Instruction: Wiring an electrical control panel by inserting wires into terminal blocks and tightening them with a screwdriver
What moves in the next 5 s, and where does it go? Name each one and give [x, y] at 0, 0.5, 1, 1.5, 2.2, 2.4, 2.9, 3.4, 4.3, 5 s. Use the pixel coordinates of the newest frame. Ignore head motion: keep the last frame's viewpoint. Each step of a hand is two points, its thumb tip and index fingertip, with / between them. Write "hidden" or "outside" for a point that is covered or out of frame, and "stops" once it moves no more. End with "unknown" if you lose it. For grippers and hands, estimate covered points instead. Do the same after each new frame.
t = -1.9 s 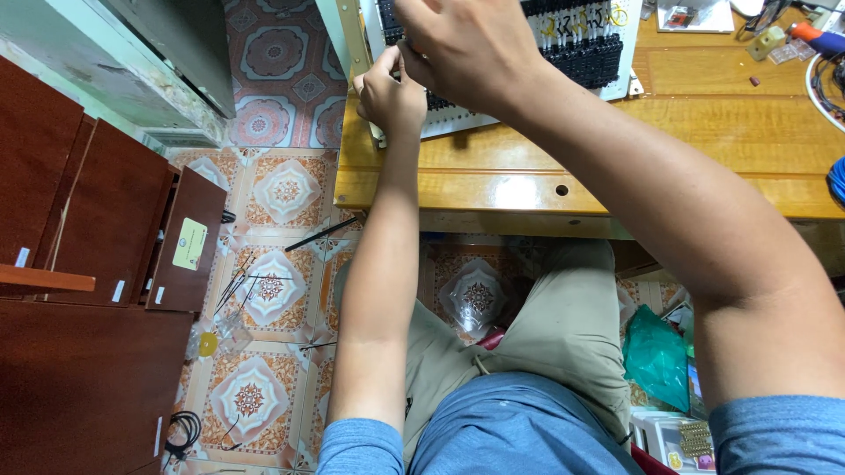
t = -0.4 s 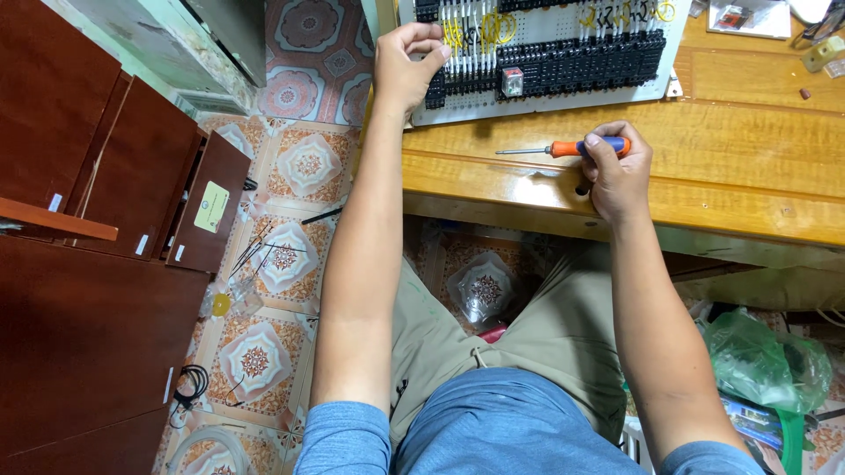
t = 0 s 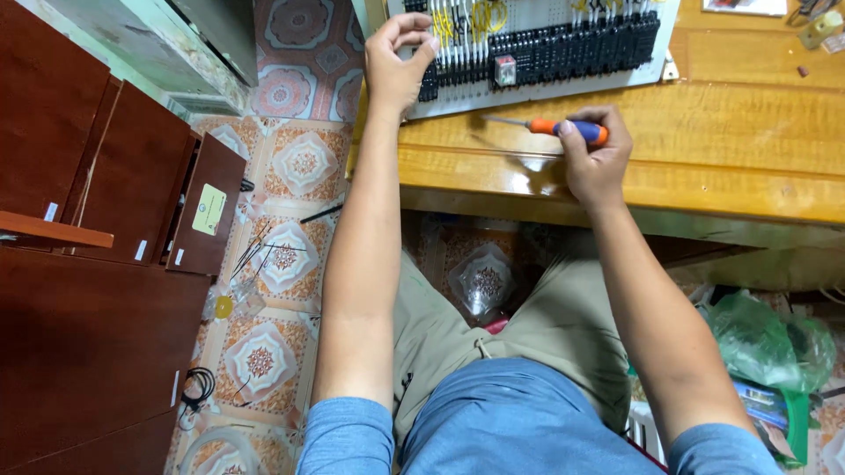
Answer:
orange and blue screwdriver: [545, 127] [460, 97] [454, 101] [443, 95] hidden hidden hidden [482, 109] [602, 132] [601, 132]
left hand: [436, 43]/[430, 26] [436, 43]/[432, 33] [436, 42]/[432, 34] [436, 49]/[430, 40] [437, 51]/[431, 43] [436, 51]/[430, 44] [438, 51]/[431, 43] [438, 53]/[431, 39] [430, 47]/[432, 27] [433, 46]/[434, 50]
right hand: [565, 127]/[572, 126] [461, 107]/[469, 103] [451, 110]/[461, 107] [456, 110]/[446, 112] [453, 121]/[430, 108] [448, 117]/[435, 112] [455, 115]/[445, 113] [500, 123]/[491, 111] [627, 137]/[645, 127] [625, 136]/[644, 127]

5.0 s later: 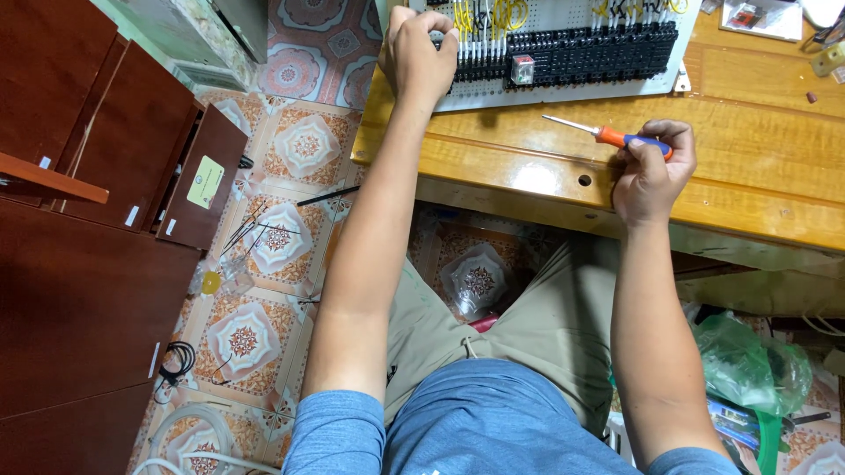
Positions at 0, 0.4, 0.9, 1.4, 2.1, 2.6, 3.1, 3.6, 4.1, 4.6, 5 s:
orange and blue screwdriver: [611, 136] [611, 136] [610, 136] [598, 134] [473, 93] [469, 92] [472, 76] [467, 69] [456, 74] stops
right hand: [635, 143]/[654, 135] [635, 144]/[653, 136] [635, 144]/[653, 135] [620, 142]/[632, 140] [481, 105]/[474, 106] [476, 104]/[467, 107] [456, 95]/[457, 61] [447, 87]/[454, 43] [449, 86]/[448, 52] [456, 81]/[448, 54] [466, 80]/[455, 62]

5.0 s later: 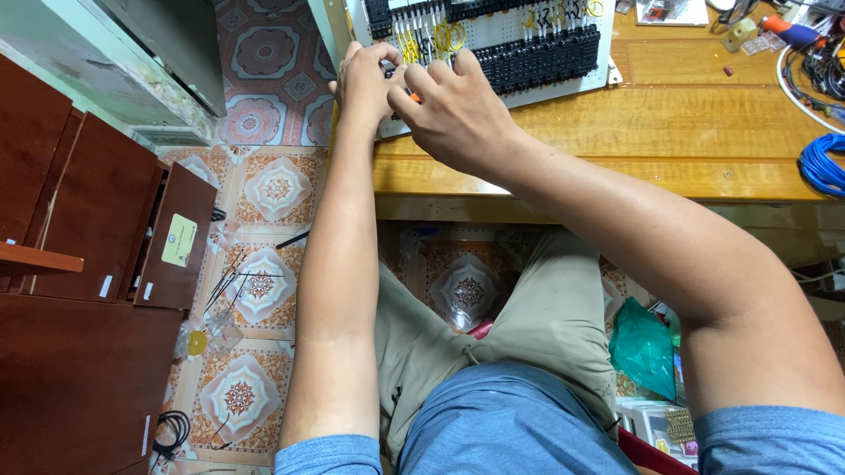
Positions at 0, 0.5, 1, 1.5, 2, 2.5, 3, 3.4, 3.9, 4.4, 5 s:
orange and blue screwdriver: [415, 98] [431, 102] [606, 121] [595, 140] [594, 141] [593, 141] [594, 141] [594, 141] [592, 141] [595, 141] [617, 112]
left hand: [403, 68]/[404, 72] [403, 69]/[407, 71] [405, 61]/[406, 68] [400, 44]/[400, 64] [405, 52]/[403, 50] [403, 55]/[392, 49] [401, 55]/[387, 52] [399, 49]/[390, 51] [411, 44]/[395, 49] [416, 48]/[402, 51] [502, 189]/[492, 170]
right hand: [418, 100]/[406, 85] [429, 103]/[447, 96] [624, 105]/[635, 113] [614, 122]/[621, 129] [613, 123]/[622, 130] [612, 125]/[622, 131] [613, 125]/[624, 133] [612, 126]/[622, 132] [612, 124]/[622, 132] [614, 125]/[624, 132] [647, 103]/[639, 111]

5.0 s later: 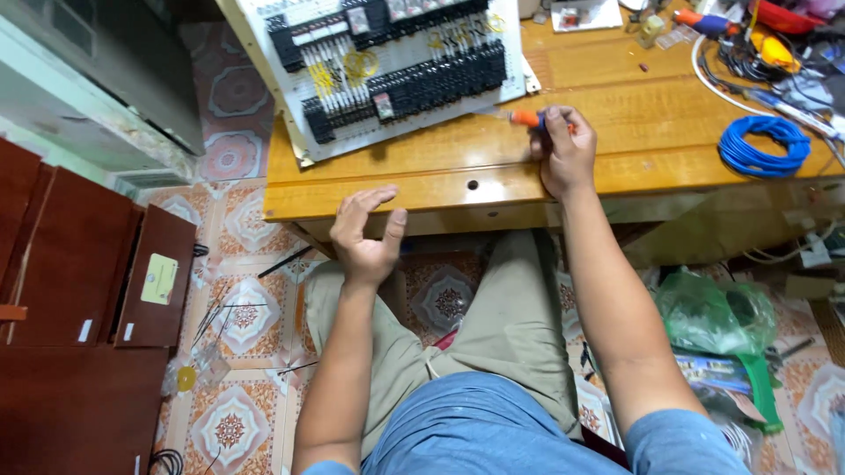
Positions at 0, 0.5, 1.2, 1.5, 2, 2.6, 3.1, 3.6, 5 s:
orange and blue screwdriver: [524, 119] [559, 115] [775, 256] outside outside outside hidden hidden hidden
left hand: [397, 205]/[387, 188] [413, 221]/[401, 194] [495, 228]/[491, 208] [655, 198]/[657, 192] [644, 201]/[630, 198] [654, 213]/[633, 206] [639, 229]/[632, 201] outside unknown
right hand: [548, 108]/[545, 116] [541, 115]/[534, 114] [758, 256]/[755, 226] outside outside outside outside outside unknown

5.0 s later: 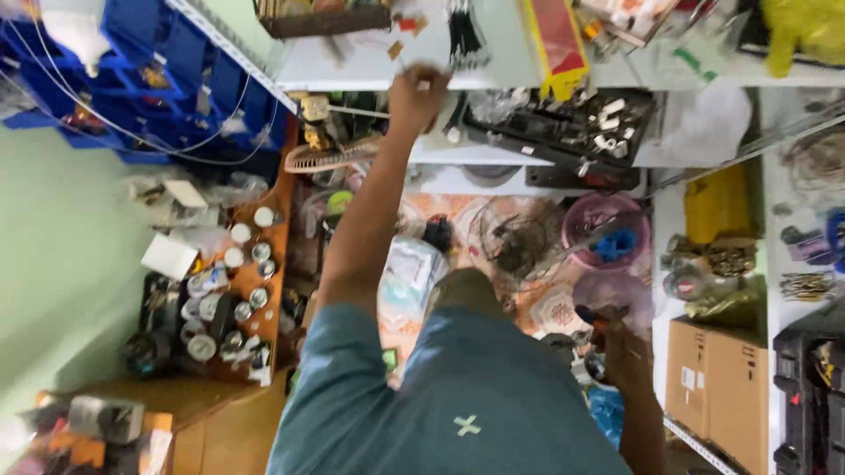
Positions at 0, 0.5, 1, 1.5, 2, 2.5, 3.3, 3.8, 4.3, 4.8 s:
orange and blue screwdriver: [597, 321] hidden hidden hidden hidden hidden hidden hidden hidden [551, 213]
bunch of short black wires with white ends: [458, 33] [458, 34] [442, 26] [437, 7] [447, 24] [444, 17] [455, 29] [449, 20] outside [363, 256]
left hand: [445, 76]/[439, 86] [461, 36]/[444, 40] [445, 23]/[445, 31] [432, 18]/[443, 14] [452, 34]/[439, 33] [445, 14]/[444, 29] [458, 37]/[441, 29] [447, 28]/[443, 32] outside/[436, 13] [375, 255]/[395, 267]
right hand: [610, 322]/[590, 330] [634, 331]/[615, 333] [613, 311]/[604, 331] [613, 337]/[598, 341] [613, 349]/[600, 350] [612, 340]/[597, 349] [605, 341]/[588, 363] [600, 340]/[582, 351] [601, 334]/[587, 331] [539, 238]/[532, 240]

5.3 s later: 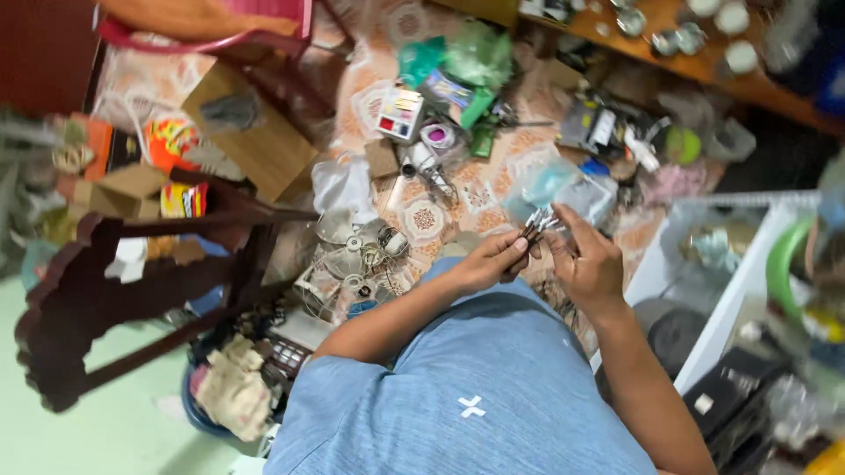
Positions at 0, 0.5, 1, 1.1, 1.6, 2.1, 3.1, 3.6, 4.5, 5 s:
orange and blue screwdriver: hidden hidden hidden hidden [453, 117] [390, 36] hidden hidden hidden hidden
bunch of short black wires with white ends: [532, 231] [391, 177] [337, 213] [323, 232] [308, 215] [322, 188] outside outside outside outside
left hand: [525, 240]/[527, 258] [393, 182]/[399, 201] [335, 211]/[354, 216] [327, 222]/[341, 231] [317, 213]/[319, 229] [327, 184]/[333, 199] outside outside outside outside
right hand: [547, 232]/[555, 204] [401, 174]/[385, 154] [379, 172]/[352, 152] [399, 159]/[383, 144] [434, 128]/[453, 123] [385, 46]/[384, 38] outside outside outside outside

